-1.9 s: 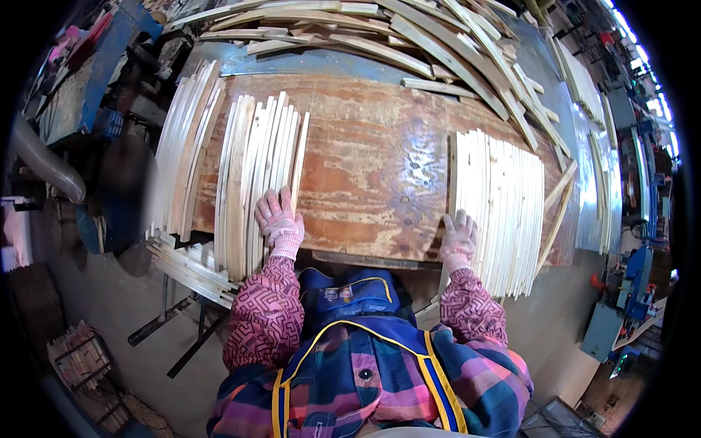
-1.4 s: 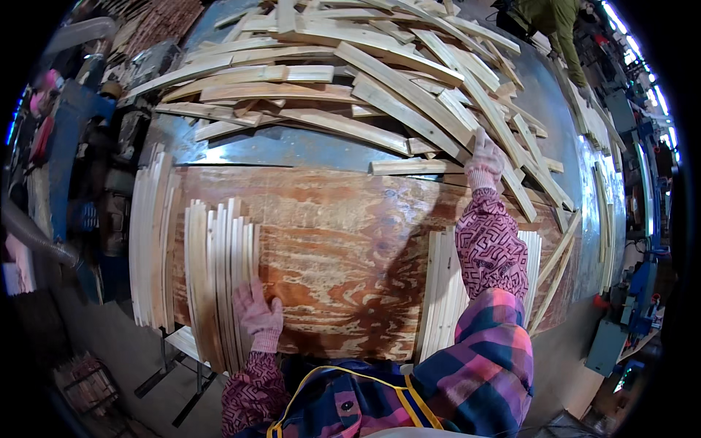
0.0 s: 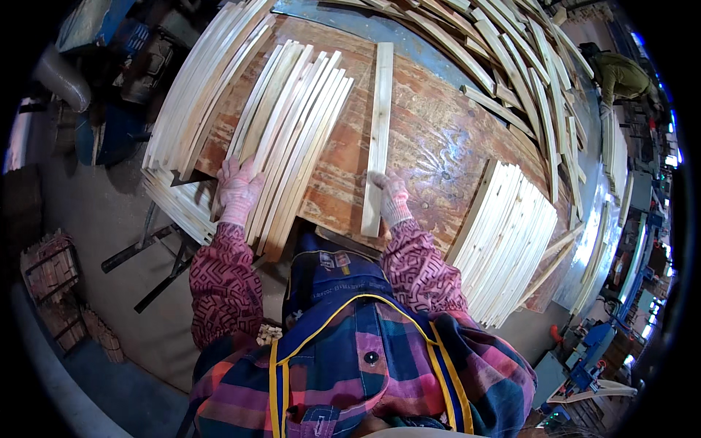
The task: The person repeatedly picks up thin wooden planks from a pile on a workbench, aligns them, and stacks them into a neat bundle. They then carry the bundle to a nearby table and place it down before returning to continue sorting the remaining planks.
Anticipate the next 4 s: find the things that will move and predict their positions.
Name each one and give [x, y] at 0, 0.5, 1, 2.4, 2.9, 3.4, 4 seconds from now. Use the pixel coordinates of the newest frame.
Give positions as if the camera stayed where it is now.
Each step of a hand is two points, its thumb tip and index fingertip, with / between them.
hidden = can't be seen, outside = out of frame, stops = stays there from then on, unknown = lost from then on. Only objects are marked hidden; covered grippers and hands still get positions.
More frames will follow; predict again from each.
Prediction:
pale knotted wooden plank: [379, 137] [380, 142] [384, 141] [431, 130] [431, 152] [386, 147] [336, 144]
pale knotted wooden plank: hidden hidden hidden [388, 109] [386, 136] stops
thin wooden plank: hidden hidden hidden hidden hidden [445, 23] [438, 73]
left hand: [259, 176]/[250, 152] [257, 202]/[244, 176] [254, 190]/[234, 162] [404, 130]/[382, 122] [307, 204]/[300, 173] [350, 197]/[343, 183] [434, 105]/[422, 98]
right hand: [368, 175]/[368, 169] [382, 182]/[374, 179] [388, 183]/[387, 176] [422, 185]/[445, 160] [428, 193]/[416, 186] [467, 121]/[475, 96] [431, 139]/[424, 143]

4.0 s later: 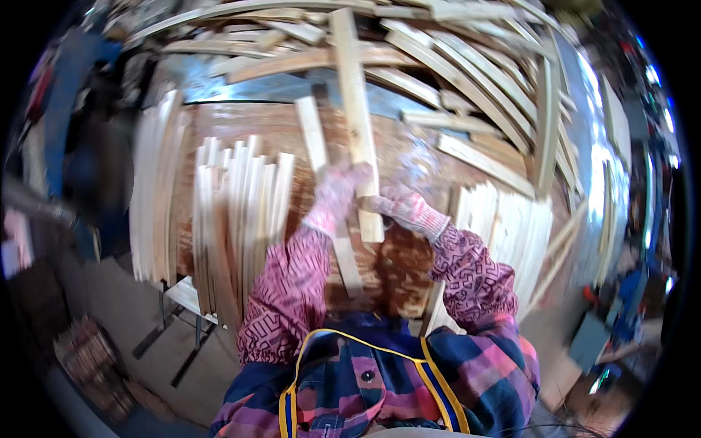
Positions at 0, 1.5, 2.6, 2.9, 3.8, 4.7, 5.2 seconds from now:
thin wooden plank: [357, 123] [353, 189] [336, 171] [341, 173] [341, 173] hidden hidden
thin wooden plank: hidden [496, 90] [345, 180] [352, 177] [352, 177] hidden hidden
tan wooden plank: hidden hidden hidden [458, 128] [440, 141] [327, 148] [216, 263]
left hand: [363, 163]/[355, 150] [342, 271]/[323, 239] [344, 244]/[328, 213] [373, 200]/[377, 187] [421, 200]/[412, 180] [329, 216]/[323, 197] [242, 274]/[236, 276]
right hand: [367, 203]/[366, 204] [477, 139]/[493, 129] [463, 40]/[454, 18] [451, 135]/[446, 125] [461, 105]/[444, 107] [425, 217]/[444, 207] [436, 210]/[458, 189]

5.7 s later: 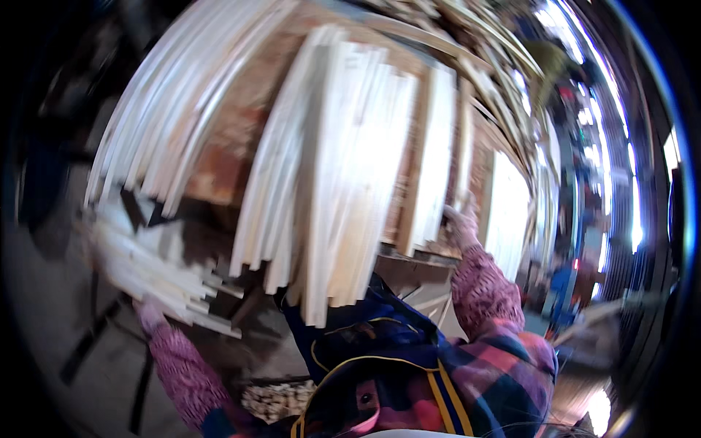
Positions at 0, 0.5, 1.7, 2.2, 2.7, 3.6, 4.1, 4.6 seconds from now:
thin wooden plank: [464, 148] [452, 174] [529, 190] hidden hidden hidden hidden hidden
thin wooden plank: hidden hidden [478, 155] [518, 205] [511, 223] [511, 223] hidden hidden
long pale wooden plank: hidden hidden [458, 50] [440, 49] [446, 80] [416, 74] [416, 74] [454, 105]
yellowish wooden plank: hidden hidden hidden [476, 109] [481, 110] [445, 161] [440, 123] [386, 138]
left hand: [143, 288]/[133, 291] [380, 211]/[363, 183] [483, 151]/[471, 139] [430, 82]/[418, 54] [446, 98]/[433, 94] [418, 198]/[402, 159] [437, 166]/[424, 150] [383, 198]/[362, 183]
right hand: [439, 210]/[457, 197] [437, 244]/[436, 232] [511, 208]/[509, 211] [513, 213]/[518, 214] [472, 128]/[477, 122] [433, 193]/[424, 191] [438, 131]/[433, 127] [462, 117]/[440, 106]

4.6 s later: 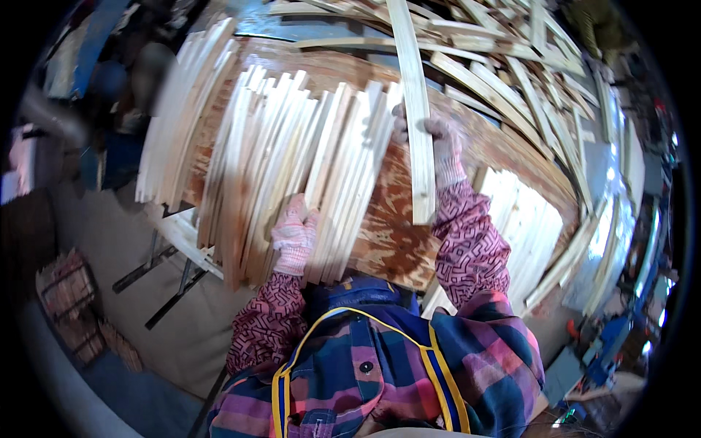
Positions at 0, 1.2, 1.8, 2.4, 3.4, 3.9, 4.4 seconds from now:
yellowish wooden plank: [325, 153] [341, 171] hidden hidden hidden hidden hidden
reddish wooden plank: hidden [375, 80] [371, 144] [301, 157] hidden hidden hidden
long pale wooden plank: hidden hidden [522, 62] [444, 164] [377, 201] [370, 198] [399, 203]
bundle of wooden planks: hidden [355, 181] [355, 181] [355, 181] [355, 183] [350, 183] [373, 189]
left hand: [315, 213]/[300, 196] [332, 140]/[320, 105] [354, 167]/[363, 168] [291, 209]/[287, 189] [333, 243]/[318, 203] [350, 208]/[310, 172] [365, 174]/[334, 150]
right hand: [426, 122]/[405, 105] [417, 49]/[392, 47] [500, 91]/[515, 87] [431, 217]/[450, 209] [359, 256]/[379, 237] [390, 208]/[382, 209] [402, 186]/[418, 178]

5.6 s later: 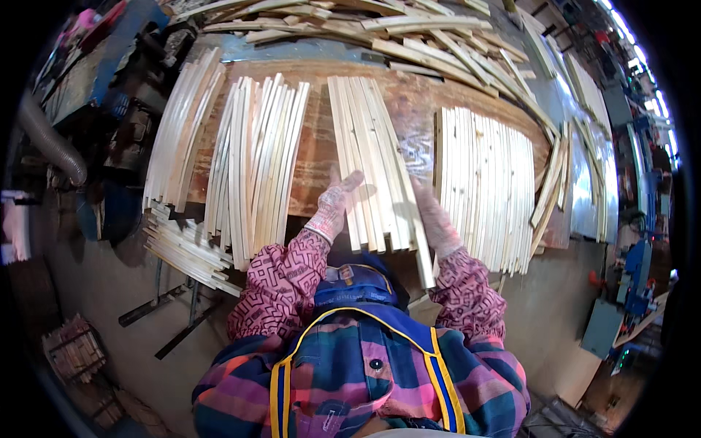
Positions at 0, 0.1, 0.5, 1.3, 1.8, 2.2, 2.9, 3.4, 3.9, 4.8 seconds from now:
bundle of wooden planks: [372, 164] [367, 171] [394, 175] [503, 197] [505, 197] [505, 202] [513, 197] [512, 199] [540, 188] [540, 188]
narrow wooden plank: hidden hidden hidden hidden hidden hidden [532, 185] [532, 202] [550, 191] hidden
left hand: [357, 177]/[341, 160] [364, 194]/[346, 176] [391, 208]/[372, 182] [512, 234]/[485, 203] [503, 233]/[481, 204] [491, 232]/[489, 228] [504, 231]/[482, 202] [451, 208]/[425, 179] [482, 212]/[463, 185] [299, 206]/[279, 181]
right hand: [421, 188]/[407, 173] [394, 204]/[396, 188] [411, 218]/[416, 194] [513, 229]/[518, 224] [531, 212]/[536, 212] [550, 214]/[565, 208] [532, 230]/[540, 216] [530, 233]/[537, 223] [561, 223]/[568, 216] [406, 79]/[418, 80]

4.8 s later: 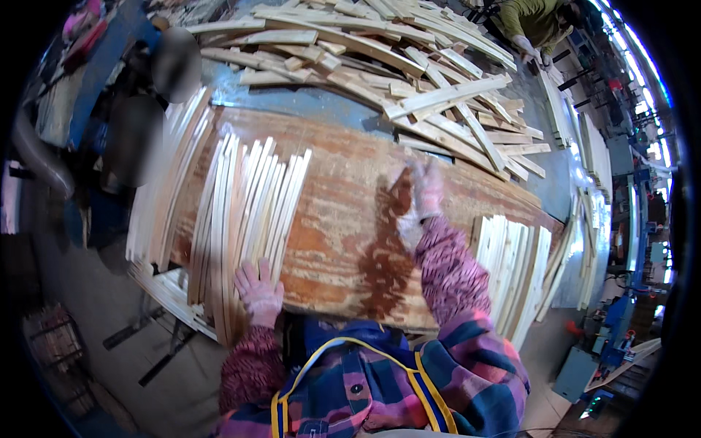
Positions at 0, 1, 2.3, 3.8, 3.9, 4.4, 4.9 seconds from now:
pinkish wooden plank: hidden [329, 210] [310, 211] stops
thin wooden plank: hidden [395, 189] [431, 160] [403, 229] [400, 229] [409, 203] [415, 199]
pale wooden plank: hidden hidden [467, 150] [466, 151] [466, 152] [429, 208] [582, 244]
left hand: [281, 287]/[264, 261] [344, 275]/[339, 259] [428, 186]/[432, 188] [395, 272]/[391, 253] [393, 273]/[387, 249] [398, 275]/[401, 241] [414, 246]/[399, 215]
right hand: [414, 166]/[427, 165] [378, 240]/[376, 232] [487, 162]/[488, 141] [479, 169]/[484, 160] [491, 174]/[495, 161] [406, 251]/[421, 228] [559, 248]/[579, 245]

